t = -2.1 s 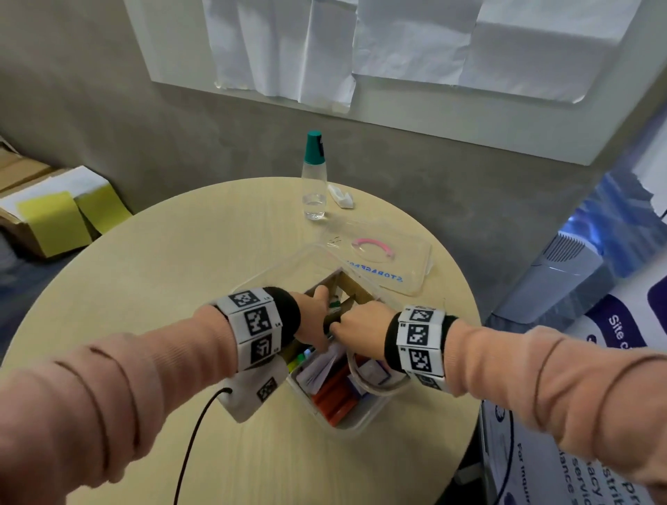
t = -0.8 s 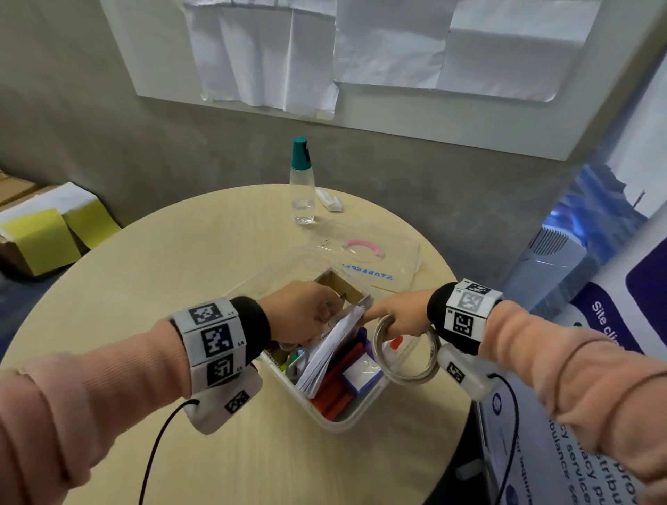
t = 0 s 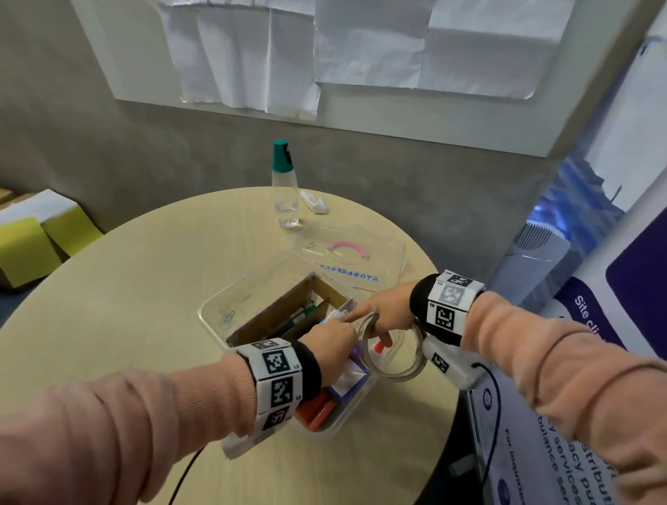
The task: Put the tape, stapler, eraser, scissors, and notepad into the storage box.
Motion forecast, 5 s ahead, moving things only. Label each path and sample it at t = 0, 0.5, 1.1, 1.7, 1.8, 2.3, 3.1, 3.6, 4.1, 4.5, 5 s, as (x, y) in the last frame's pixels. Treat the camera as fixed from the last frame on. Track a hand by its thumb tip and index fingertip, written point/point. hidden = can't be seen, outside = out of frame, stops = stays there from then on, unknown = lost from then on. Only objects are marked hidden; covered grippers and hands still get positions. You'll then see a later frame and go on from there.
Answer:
white tape rolls: (392, 347) (392, 348) (403, 353) (378, 336) (371, 338) (336, 347) (334, 344) (343, 324) (339, 324) (322, 357) (310, 369)
white paper notepad: (333, 338) (331, 333) (341, 337) (319, 343) (315, 342) (301, 349) (303, 358) (309, 359) (305, 358) (305, 358) (316, 344)
left hand: (342, 348)/(350, 341) (334, 360)/(317, 341) (337, 341)/(342, 321) (321, 331)/(312, 338) (316, 336)/(310, 339) (305, 338)/(302, 342) (310, 326)/(311, 323) (334, 357)/(323, 332) (346, 350)/(353, 315) (326, 363)/(321, 354) (303, 355)/(331, 346)
right hand: (365, 333)/(338, 325) (367, 334)/(339, 324) (376, 333)/(365, 331) (359, 319)/(356, 324) (354, 324)/(359, 325) (345, 328)/(350, 333) (353, 328)/(346, 320) (355, 321)/(357, 319) (364, 312)/(348, 307) (354, 351)/(335, 339) (338, 363)/(322, 346)

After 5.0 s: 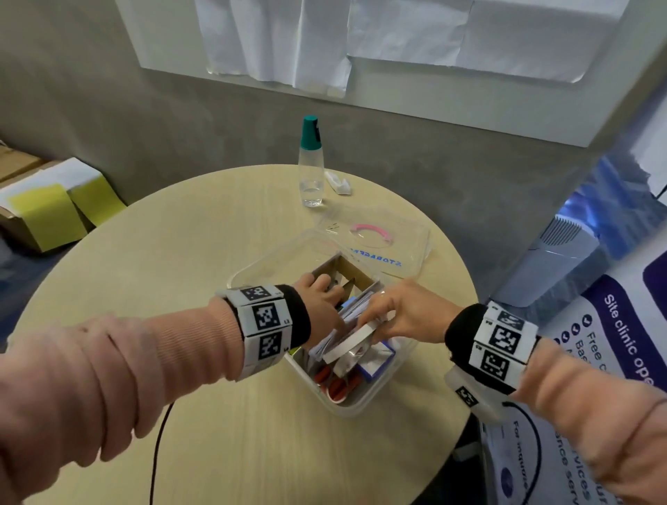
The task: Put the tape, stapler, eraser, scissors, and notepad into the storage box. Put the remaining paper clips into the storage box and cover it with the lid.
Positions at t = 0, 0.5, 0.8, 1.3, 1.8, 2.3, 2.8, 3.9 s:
clear plastic storage box: (328, 321) (328, 321) (328, 321) (328, 321) (328, 321) (330, 324) (358, 314) (358, 306)
white tape rolls: (354, 345) (360, 365) (353, 355) (355, 362) (400, 324) stops
white paper notepad: (344, 323) (344, 325) (344, 321) (334, 328) (342, 324) (355, 302) stops
left hand: (331, 333)/(358, 326) (323, 329)/(356, 326) (319, 318)/(353, 321) (324, 326)/(354, 322) (315, 373)/(339, 331) (241, 284)/(247, 280) (274, 325)/(258, 314) (249, 288)/(264, 282)
right hand: (367, 344)/(351, 325) (378, 381)/(360, 365) (373, 368)/(358, 361) (363, 354)/(352, 350) (386, 307)/(394, 290) (417, 320)/(406, 333) (442, 304)/(446, 289) (262, 310)/(276, 278)

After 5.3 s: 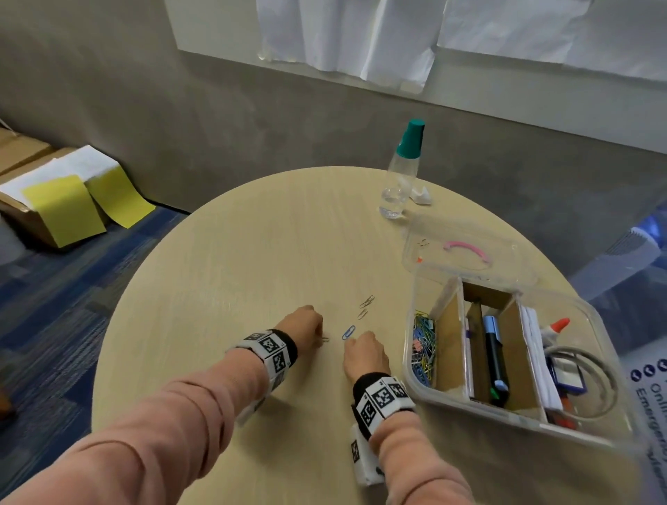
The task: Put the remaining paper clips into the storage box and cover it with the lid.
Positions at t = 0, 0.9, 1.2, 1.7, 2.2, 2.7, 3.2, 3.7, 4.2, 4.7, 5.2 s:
blue paper clip: (349, 332) (350, 329) (350, 331) (363, 330) (362, 334) (360, 339) (359, 343) (437, 320) (442, 336) hidden hidden
dark metal paper clip: (367, 301) (367, 301) (367, 301) (367, 301) (367, 301) (367, 301) (367, 301) (336, 301) (304, 302) hidden hidden
left hand: (320, 334)/(317, 329) (303, 280)/(299, 293) (305, 282)/(306, 294) (322, 278)/(327, 293) (373, 302)/(362, 295) (346, 299)/(341, 297) (279, 276)/(283, 281) (297, 294)/(301, 284) (301, 299)/(294, 298) (430, 277)/(449, 287) (417, 339)/(400, 315)
right hand: (356, 335)/(356, 344) (346, 329)/(359, 331) (357, 336)/(356, 336) (356, 329)/(359, 338) (377, 312)/(368, 319) (361, 318)/(361, 324) (358, 327)/(354, 329) (429, 280)/(426, 300) (453, 295)/(437, 310) (509, 314)/(470, 314) (625, 396)/(594, 393)

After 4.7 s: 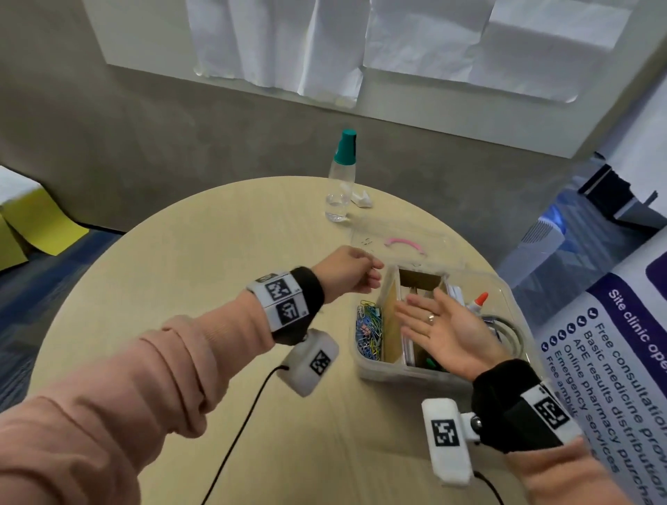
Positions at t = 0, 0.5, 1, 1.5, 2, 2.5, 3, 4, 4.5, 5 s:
clear plastic storage box: (440, 328) (440, 326) (337, 292) (301, 293) (305, 293) stops
clear lid with pink handle: (406, 251) (406, 251) (406, 251) (406, 251) (413, 265) (433, 284) (502, 173) (311, 273) (311, 279) (308, 281)
left hand: (366, 266)/(382, 272) (360, 322)/(346, 305) (253, 302)/(265, 286) (212, 298)/(223, 288) (215, 300)/(222, 295) (216, 298)/(224, 295) (232, 287)/(203, 263) (224, 263)/(229, 283) (225, 273)/(205, 254) (226, 274)/(209, 258)
right hand: (432, 289)/(403, 295) (530, 348)/(507, 350) (414, 301)/(401, 291) (416, 284)/(411, 281) (441, 295)/(433, 293) (449, 318)/(442, 310) (498, 239)/(503, 229) (388, 291)/(394, 274) (397, 295)/(397, 277) (397, 298)/(396, 278)

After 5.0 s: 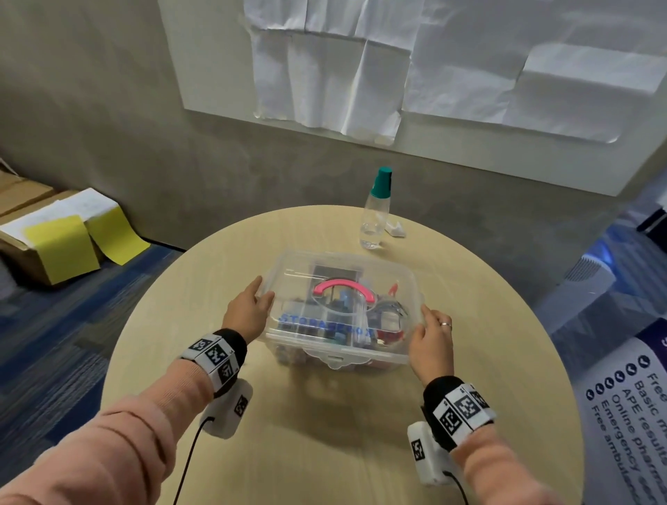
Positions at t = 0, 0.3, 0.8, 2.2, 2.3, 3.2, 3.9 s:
left hand: (271, 290)/(257, 275) (263, 308)/(256, 307) (268, 285)/(268, 264) (333, 355)/(334, 307) (328, 359)/(331, 315) (329, 352)/(336, 311) (325, 329)/(328, 318)
right hand: (423, 324)/(424, 306) (422, 325)/(422, 306) (410, 305)/(410, 287) (351, 348)/(358, 307) (350, 359)/(361, 315) (331, 269)/(348, 261) (358, 312)/(359, 292)

